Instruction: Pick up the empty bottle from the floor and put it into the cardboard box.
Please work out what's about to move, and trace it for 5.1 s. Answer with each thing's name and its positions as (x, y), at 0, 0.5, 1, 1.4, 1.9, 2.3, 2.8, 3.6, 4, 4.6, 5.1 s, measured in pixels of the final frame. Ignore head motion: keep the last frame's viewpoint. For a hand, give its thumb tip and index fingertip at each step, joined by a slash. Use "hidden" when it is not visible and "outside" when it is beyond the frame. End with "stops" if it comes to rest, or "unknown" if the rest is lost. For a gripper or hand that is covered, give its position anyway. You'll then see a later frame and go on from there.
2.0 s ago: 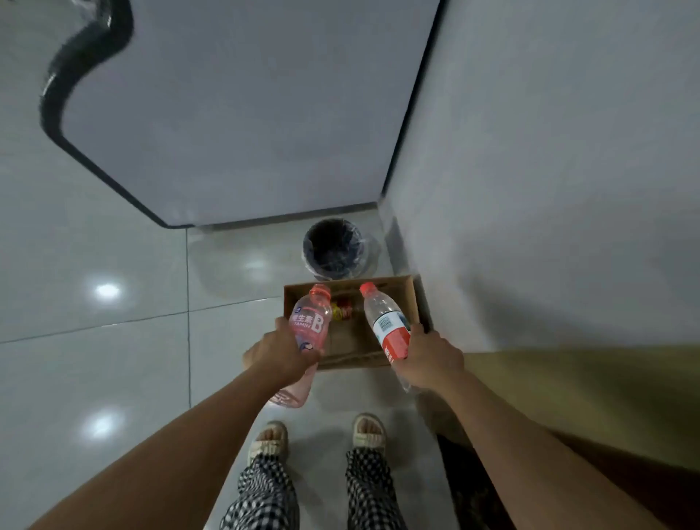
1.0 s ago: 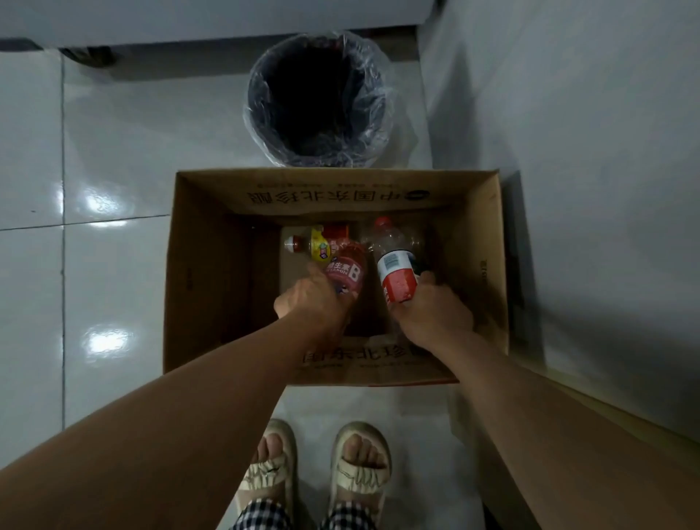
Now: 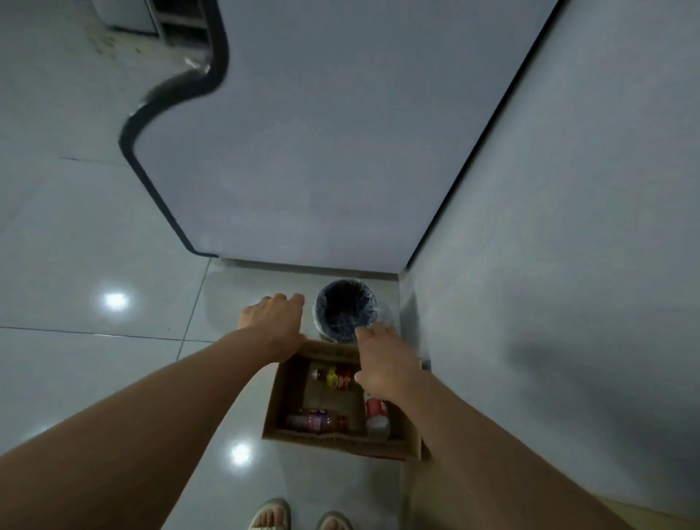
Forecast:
left hand: (305, 328)/(300, 297) outside unknown
right hand: (359, 368)/(357, 325) (188, 276)/(187, 220) unknown

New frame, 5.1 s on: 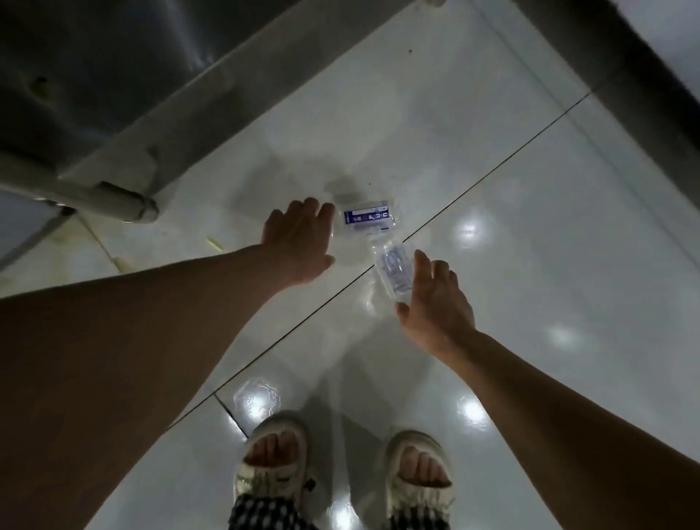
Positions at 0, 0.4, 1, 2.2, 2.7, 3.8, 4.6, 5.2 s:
small clear bottle with dark blue label: (360, 217) (364, 220) (342, 211) hidden hidden hidden hidden hidden
small clear bottle with pale blue-white label: (396, 271) (394, 269) (444, 265) hidden hidden hidden hidden hidden
left hand: (334, 254)/(328, 206) (348, 243)/(347, 199) (320, 237)/(304, 181) unknown
right hand: (395, 300)/(420, 245) (380, 288)/(413, 247) (446, 289)/(478, 244) unknown

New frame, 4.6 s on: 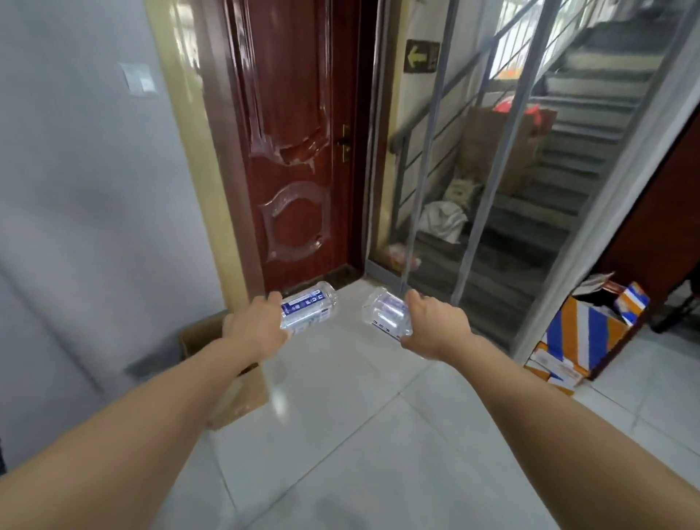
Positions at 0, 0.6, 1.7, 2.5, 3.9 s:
small clear bottle with dark blue label: (300, 309) (304, 238) (209, 244) (218, 305) (230, 365)
small clear bottle with pale blue-white label: (394, 317) (355, 220) (227, 219) (219, 284) (231, 352)
left hand: (287, 324)/(277, 303) (302, 248)/(286, 238) (219, 247)/(199, 251) (228, 301)/(219, 314) (235, 362)/(226, 371)
right hand: (401, 331)/(408, 302) (364, 227)/(362, 211) (234, 216)/(221, 211) (224, 281)/(215, 282) (240, 349)/(227, 357)

